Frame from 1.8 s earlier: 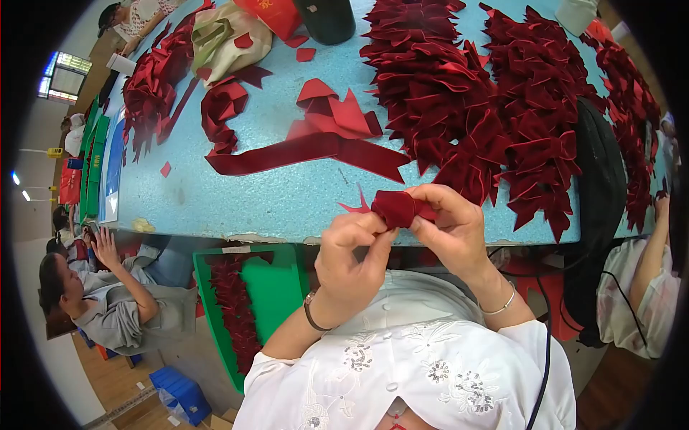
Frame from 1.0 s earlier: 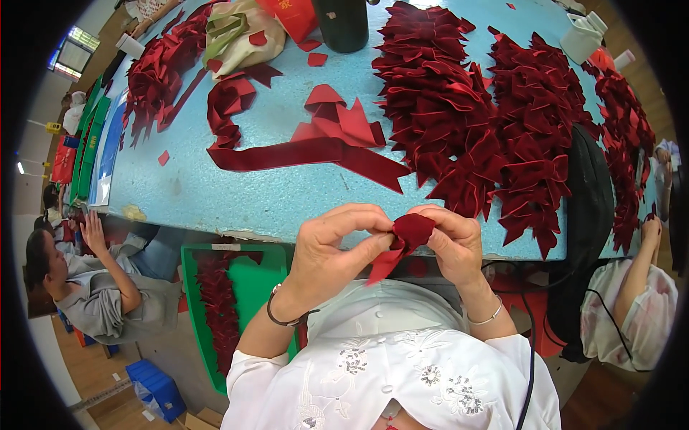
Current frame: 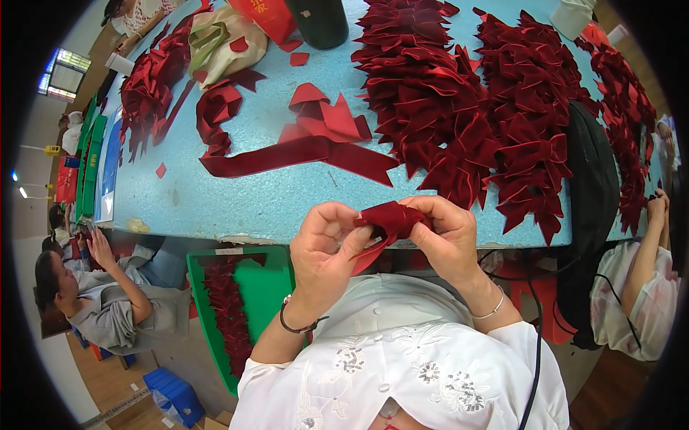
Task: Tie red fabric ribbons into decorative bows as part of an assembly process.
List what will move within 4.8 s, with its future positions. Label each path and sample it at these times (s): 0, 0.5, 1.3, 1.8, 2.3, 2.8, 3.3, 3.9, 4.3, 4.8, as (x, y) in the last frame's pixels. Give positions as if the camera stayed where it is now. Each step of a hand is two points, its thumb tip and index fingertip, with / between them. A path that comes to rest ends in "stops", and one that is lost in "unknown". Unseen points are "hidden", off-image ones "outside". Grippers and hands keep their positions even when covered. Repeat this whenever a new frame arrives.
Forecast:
red velvet ribbon bow: (390, 223) (391, 227) (390, 231) (391, 227) (388, 216) (403, 204) (394, 208) (393, 214) (389, 215) (401, 226)
left hand: (368, 231)/(360, 209) (367, 239)/(361, 217) (370, 233)/(374, 214) (378, 230)/(378, 208) (370, 209)/(368, 190) (397, 196)/(399, 181) (379, 202)/(374, 190) (368, 215)/(362, 203) (380, 213)/(368, 200) (369, 230)/(390, 207)
right hand: (407, 224)/(402, 208) (407, 223)/(401, 210) (402, 229)/(392, 219) (403, 231)/(398, 219) (406, 223)/(402, 205) (428, 216)/(426, 196) (422, 221)/(423, 201) (419, 220)/(426, 201) (412, 225)/(418, 210) (410, 224)/(417, 211)

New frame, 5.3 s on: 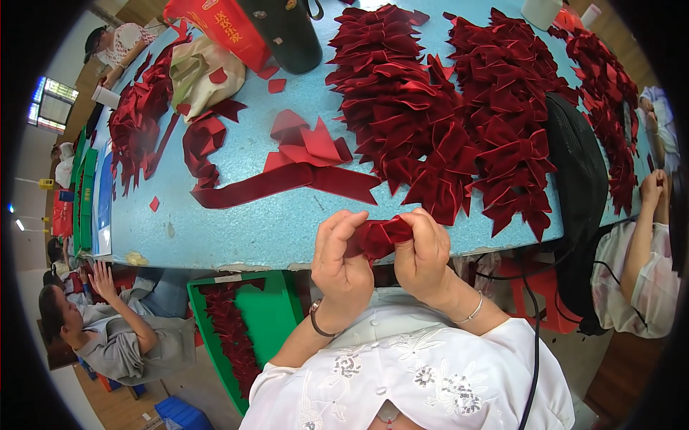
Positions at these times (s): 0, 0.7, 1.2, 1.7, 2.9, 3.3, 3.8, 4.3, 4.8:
red velvet ribbon bow: (379, 236) (376, 229) (371, 232) (368, 233) (372, 231) (373, 227) (370, 234) (380, 250) (384, 253)
left hand: (352, 240)/(360, 214) (349, 223)/(338, 194) (345, 226)/(326, 202) (337, 229)/(322, 221) (335, 226)/(329, 224) (342, 216)/(343, 203) (341, 235)/(345, 206) (364, 250)/(376, 234) (364, 234)/(363, 219)
right hand: (393, 225)/(398, 217) (402, 213)/(380, 225) (402, 218)/(383, 224) (399, 217)/(380, 225) (398, 198)/(384, 225) (392, 200)/(395, 224) (400, 222)/(409, 224) (391, 227)/(389, 217) (384, 230)/(383, 237)

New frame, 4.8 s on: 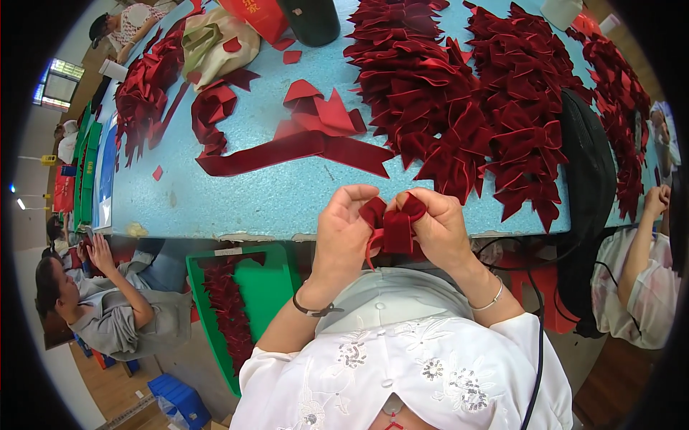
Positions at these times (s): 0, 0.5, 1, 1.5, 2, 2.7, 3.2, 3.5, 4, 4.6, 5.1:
red velvet ribbon bow: (394, 228) (391, 228) (393, 224) (393, 226) (389, 220) (397, 215) (388, 227) (383, 228) (391, 222) (386, 218) (384, 215)
left hand: (374, 208)/(374, 192) (369, 211)/(372, 196) (365, 223)/(366, 207) (381, 243)/(374, 218) (363, 213)/(363, 212) (369, 219)/(368, 210) (361, 211)/(368, 210) (353, 209)/(361, 206) (368, 236)/(352, 189) (366, 235)/(342, 209) (365, 234)/(344, 224)
right hand: (397, 204)/(394, 212) (391, 200)/(392, 217) (399, 179)/(399, 211) (404, 181)/(399, 213) (407, 189)/(395, 204) (410, 198)/(394, 195) (399, 196)/(389, 200) (391, 194)/(387, 206) (400, 189)/(400, 214) (404, 195)/(390, 205) (392, 186)/(382, 201)

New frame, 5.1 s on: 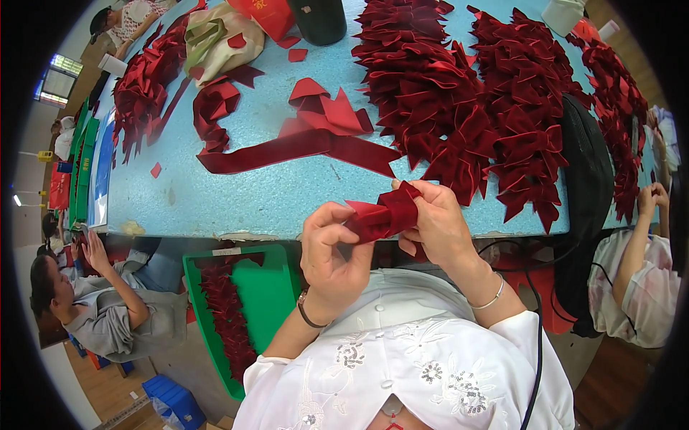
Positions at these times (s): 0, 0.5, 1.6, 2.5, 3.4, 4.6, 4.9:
red velvet ribbon bow: (391, 215) (392, 218) (398, 212) (389, 214) (381, 212) (376, 215) (388, 222)
left hand: (372, 234)/(352, 223) (369, 231)/(369, 212) (370, 226)/(354, 195) (380, 202)/(392, 191) (342, 208)/(336, 197) (345, 200)/(355, 193) (355, 200)/(376, 219)
right hand: (399, 185)/(388, 201) (402, 186)/(396, 205) (417, 185)/(406, 196) (400, 228)/(406, 219) (404, 189)/(397, 193) (400, 182)/(395, 207) (404, 188)/(398, 198)

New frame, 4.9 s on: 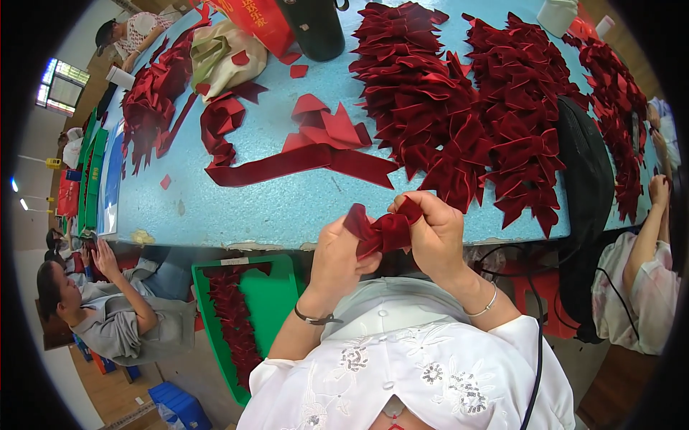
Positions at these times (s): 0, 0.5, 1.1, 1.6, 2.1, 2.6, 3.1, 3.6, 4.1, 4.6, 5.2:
red velvet ribbon bow: (385, 231) (384, 238) (381, 245) (374, 245) (383, 248) (385, 249) (378, 247) (378, 242) (372, 245) stops
left hand: (354, 211)/(374, 229) (355, 222)/(364, 212) (373, 228)/(381, 224) (356, 223)/(372, 229) (352, 231)/(362, 218) (356, 255)/(377, 245) (358, 234)/(365, 231) (343, 233)/(352, 230) (333, 239)/(345, 234) (343, 234)/(350, 218) (335, 226)/(343, 233)
right hand: (400, 198)/(395, 208) (395, 213)/(387, 228) (400, 229)/(383, 238) (384, 219)/(379, 223) (391, 229)/(386, 245) (392, 220)/(385, 233) (393, 213)/(392, 235) (399, 210)/(398, 233) (394, 214)/(389, 234) (387, 224)/(384, 224) (385, 224)/(379, 226)

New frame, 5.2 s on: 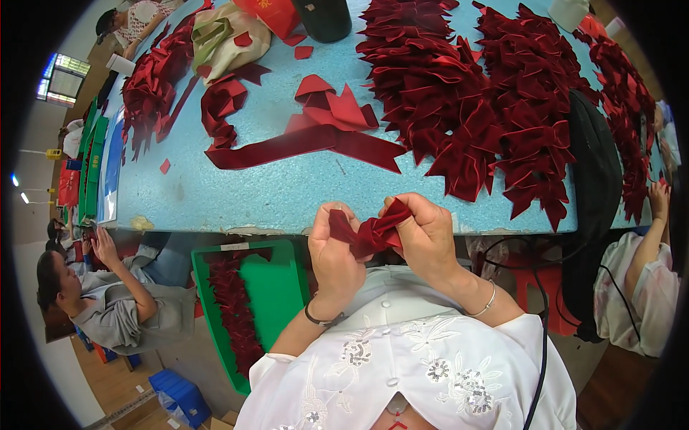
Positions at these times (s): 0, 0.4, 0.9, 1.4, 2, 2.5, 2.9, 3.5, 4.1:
red velvet ribbon bow: (372, 233) (370, 246) (377, 242) (382, 235) (377, 238) (375, 241) (375, 247) (380, 244) (390, 240)
left hand: (338, 210)/(346, 217) (340, 219)/(362, 243) (352, 216)/(375, 241) (360, 220)/(364, 216) (356, 210)/(354, 204) (345, 209)/(372, 231) (354, 225)/(364, 253) (359, 248)/(366, 226) (367, 253)/(369, 217)
right hand: (390, 209)/(383, 212) (395, 219)/(388, 212) (394, 214)/(390, 208) (405, 206)/(399, 211) (394, 215)/(392, 218) (391, 212)/(389, 214) (400, 221)/(395, 215) (410, 223)/(398, 219) (420, 219)/(408, 209)

